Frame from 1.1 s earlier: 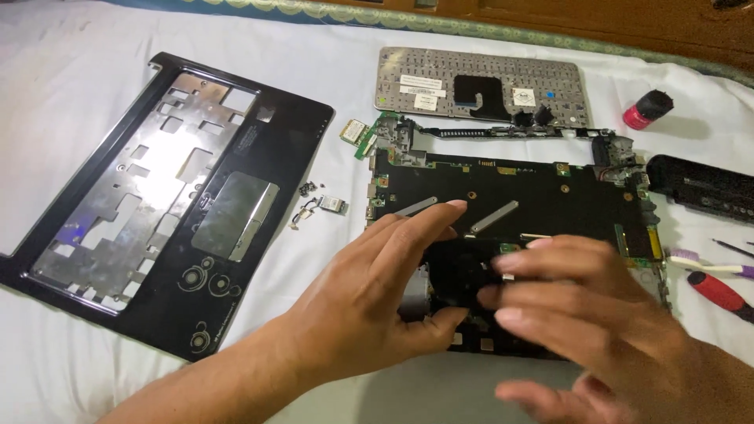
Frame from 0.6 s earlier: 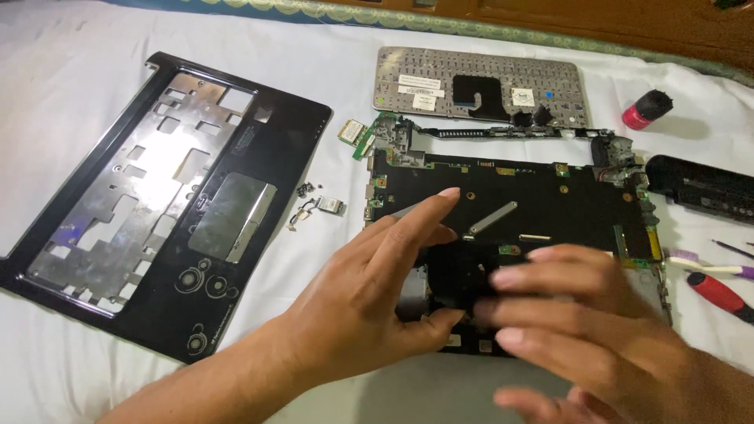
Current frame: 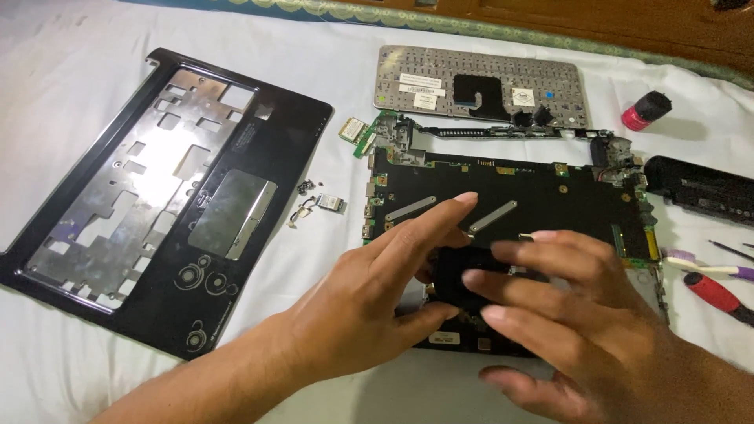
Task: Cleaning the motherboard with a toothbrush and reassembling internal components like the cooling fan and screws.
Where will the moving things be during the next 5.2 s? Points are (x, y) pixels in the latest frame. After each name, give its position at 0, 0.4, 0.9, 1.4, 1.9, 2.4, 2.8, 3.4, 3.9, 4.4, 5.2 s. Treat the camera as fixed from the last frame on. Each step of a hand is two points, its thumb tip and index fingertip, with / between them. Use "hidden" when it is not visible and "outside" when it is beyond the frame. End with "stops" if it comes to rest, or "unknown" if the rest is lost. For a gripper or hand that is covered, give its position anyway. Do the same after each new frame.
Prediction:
black laptop cooling fan: (468, 277) (471, 278) (476, 289) (496, 296) (494, 298) (496, 317) (506, 295) (504, 301) (502, 298) (491, 278) hidden
left hand: (445, 301)/(463, 204) (450, 307)/(458, 202) (462, 298)/(470, 268) (472, 309)/(465, 280) (464, 310)/(466, 285) (476, 334)/(475, 311) (486, 326)/(486, 284) (501, 324)/(491, 288) (498, 319)/(494, 291) (457, 291)/(467, 269) (514, 315)/(567, 304)
right hand: (487, 382)/(494, 317) (496, 366)/(511, 337) (501, 304)/(506, 274) (501, 327)/(503, 280) (501, 321)/(504, 273) (510, 305)/(507, 298) (513, 297)/(506, 266) (519, 269)/(488, 265) (519, 276)/(491, 273) (495, 326)/(511, 284) (517, 309)/(504, 220)

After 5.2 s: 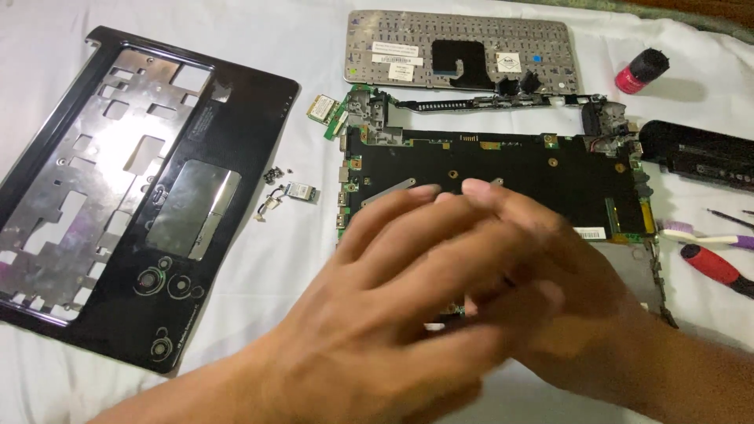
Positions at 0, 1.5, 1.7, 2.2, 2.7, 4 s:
black laptop cooling fan: hidden (489, 298) (497, 295) (485, 297) (473, 296) (564, 199)
left hand: (486, 323)/(550, 303) (554, 207)/(557, 232) (563, 183)/(558, 227) (551, 197)/(543, 229) (546, 206)/(547, 226) (549, 185)/(544, 173)
right hand: (499, 300)/(485, 201) (538, 314)/(487, 286) (554, 310)/(511, 279) (533, 319)/(503, 287) (514, 340)/(491, 271) (599, 148)/(595, 155)

